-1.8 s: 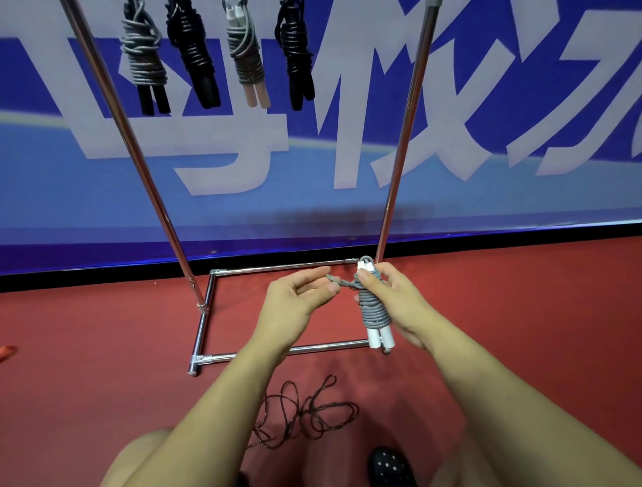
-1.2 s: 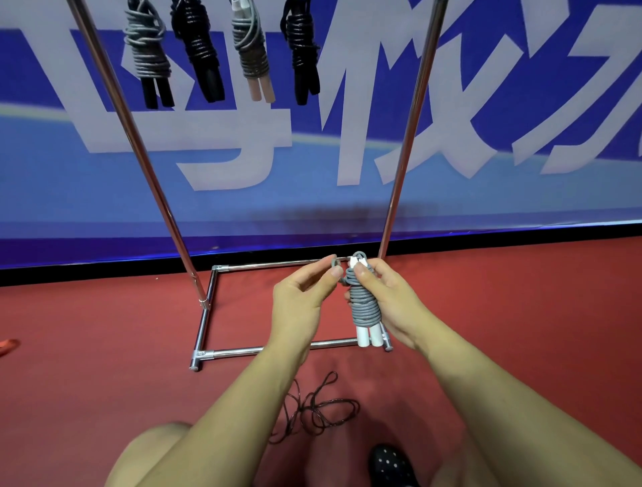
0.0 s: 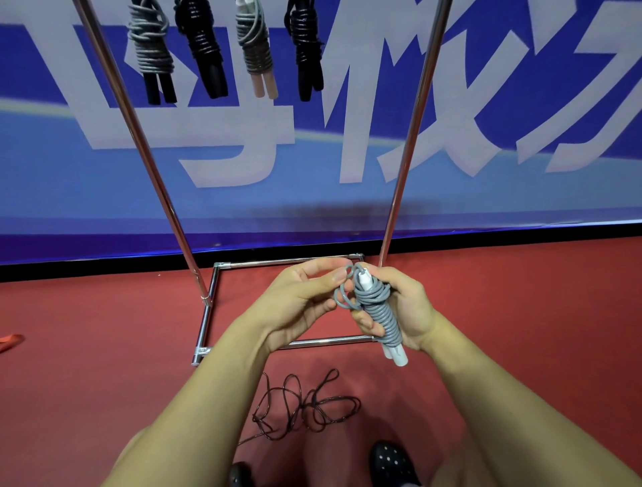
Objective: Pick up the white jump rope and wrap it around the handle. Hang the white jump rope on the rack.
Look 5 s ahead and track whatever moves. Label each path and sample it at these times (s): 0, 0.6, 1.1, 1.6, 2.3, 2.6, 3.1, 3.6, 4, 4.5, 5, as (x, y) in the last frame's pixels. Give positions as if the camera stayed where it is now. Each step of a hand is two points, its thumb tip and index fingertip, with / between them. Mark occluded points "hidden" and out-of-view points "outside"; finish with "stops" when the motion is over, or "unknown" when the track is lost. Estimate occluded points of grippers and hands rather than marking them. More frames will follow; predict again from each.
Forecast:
white-handled jump rope with gray cord: (379, 312) (381, 322) (380, 319) (382, 300) (375, 314) (362, 311) (343, 328) (379, 272) (394, 142) (362, 55) (355, 61)
left hand: (345, 275)/(353, 267) (356, 292)/(363, 281) (355, 286)/(342, 288) (354, 277)/(355, 261) (352, 269)/(355, 273) (331, 262)/(339, 266) (333, 261)/(339, 266) (381, 216)/(375, 224) (396, 23)/(401, 43) outside outside
right hand: (361, 266)/(343, 295) (361, 278)/(345, 311) (357, 274)/(339, 311) (373, 255)/(358, 275) (358, 270)/(350, 288) (341, 282)/(333, 279) (343, 272)/(342, 276) (380, 202)/(376, 216) (420, 11)/(409, 32) outside outside

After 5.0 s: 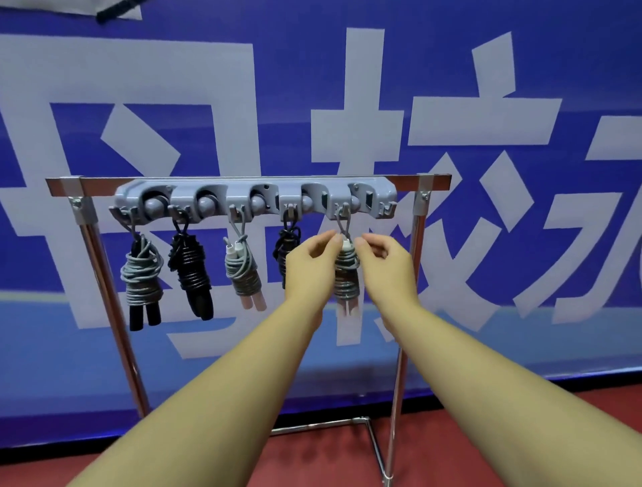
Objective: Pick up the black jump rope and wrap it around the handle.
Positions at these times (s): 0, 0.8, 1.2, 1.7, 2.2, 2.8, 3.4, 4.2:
left hand: (338, 239)/(339, 233) outside outside outside outside outside outside outside
right hand: (363, 238)/(362, 234) outside outside outside outside outside outside outside/(378, 481)

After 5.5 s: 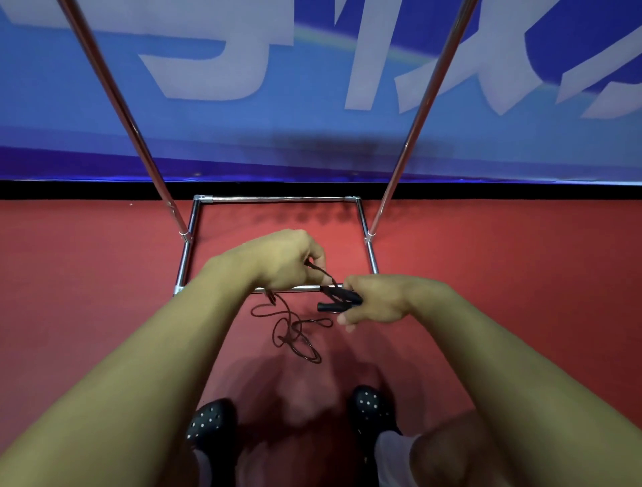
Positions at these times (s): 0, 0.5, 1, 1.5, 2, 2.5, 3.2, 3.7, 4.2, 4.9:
black jump rope: (334, 299) (348, 203) (362, 169) (386, 115) outside hidden hidden hidden hidden hidden
left hand: (330, 278)/(318, 280) (329, 188)/(334, 200) (345, 147)/(337, 187) (370, 117)/(388, 139) outside unknown
right hand: (339, 319)/(346, 312) (353, 205)/(328, 207) (352, 161)/(350, 178) (373, 123)/(374, 126) outside unknown

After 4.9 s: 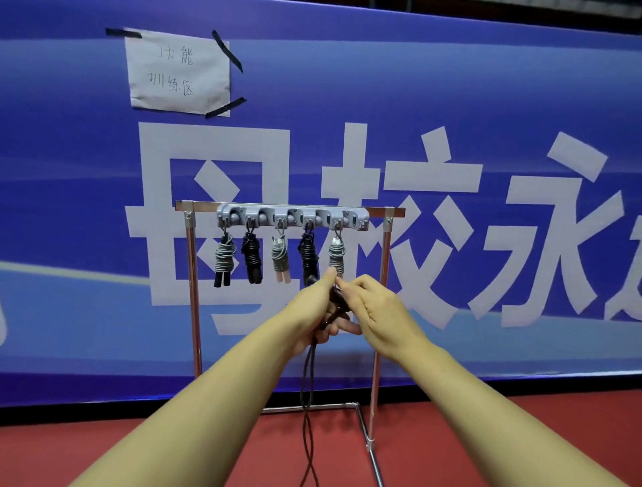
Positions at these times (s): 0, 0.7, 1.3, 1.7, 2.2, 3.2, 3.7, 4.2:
black jump rope: (334, 305) (342, 302) (350, 300) (339, 297) (354, 306) (337, 300) (346, 314) (350, 308)
left hand: (335, 270)/(351, 305) (352, 291)/(355, 332) (335, 300)/(335, 332) (338, 289)/(348, 319) (353, 298)/(358, 333) (343, 288)/(342, 324) (343, 292)/(343, 334) (349, 291)/(341, 334)
right hand: (343, 290)/(330, 284) (336, 317)/(325, 316) (348, 299)/(341, 309) (341, 310)/(337, 298) (342, 330)/(335, 328) (346, 307)/(337, 301) (337, 327)/(335, 311) (338, 311)/(340, 322)

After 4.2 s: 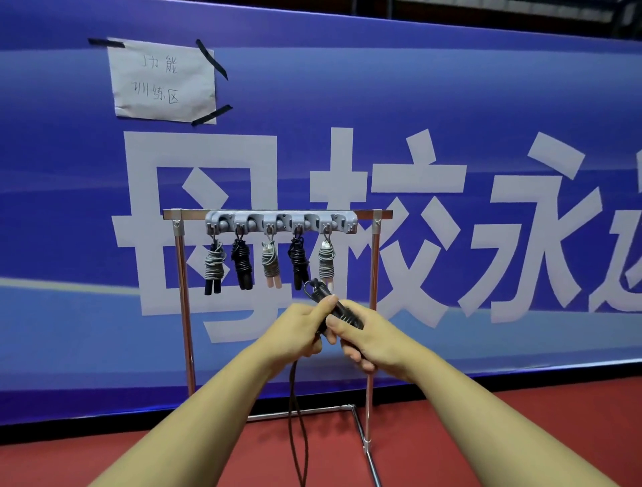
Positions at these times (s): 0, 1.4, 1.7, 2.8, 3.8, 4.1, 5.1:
black jump rope: (338, 311) (325, 308) (324, 306) (335, 301) (333, 311) (337, 313) (331, 310)
left hand: (336, 295)/(330, 337) (319, 289)/(318, 305) (315, 286)/(319, 306) (326, 303)/(325, 328) (337, 315)/(341, 333) (341, 316)/(342, 338) (325, 294)/(336, 334)
right hand: (326, 315)/(328, 326) (329, 300)/(322, 314) (326, 300)/(322, 295) (340, 301)/(331, 292) (328, 332)/(325, 305) (331, 337)/(324, 331) (342, 313)/(331, 304)

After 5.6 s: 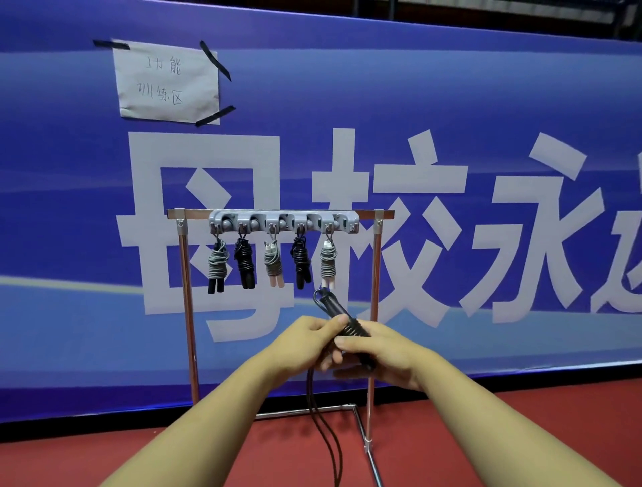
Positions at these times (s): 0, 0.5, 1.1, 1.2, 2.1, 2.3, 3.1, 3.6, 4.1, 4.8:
black jump rope: (346, 324) (343, 324) (339, 324) (338, 323) (340, 314) (340, 315) (339, 306) (341, 315) (355, 302) (344, 323)
left hand: (348, 314)/(343, 351) (344, 312)/(339, 352) (335, 311)/(325, 353) (331, 311)/(324, 350) (339, 303)/(332, 348) (338, 303)/(326, 353) (318, 319)/(331, 325) (336, 307)/(340, 329) (338, 308)/(339, 343) (324, 324)/(334, 343)
right hand: (332, 344)/(328, 346) (338, 325)/(336, 337) (342, 316)/(331, 332) (338, 320)/(326, 322) (324, 334)/(330, 332) (326, 327)/(331, 331) (336, 312)/(339, 297) (326, 334)/(334, 306) (344, 316)/(343, 310) (342, 323)/(335, 323)

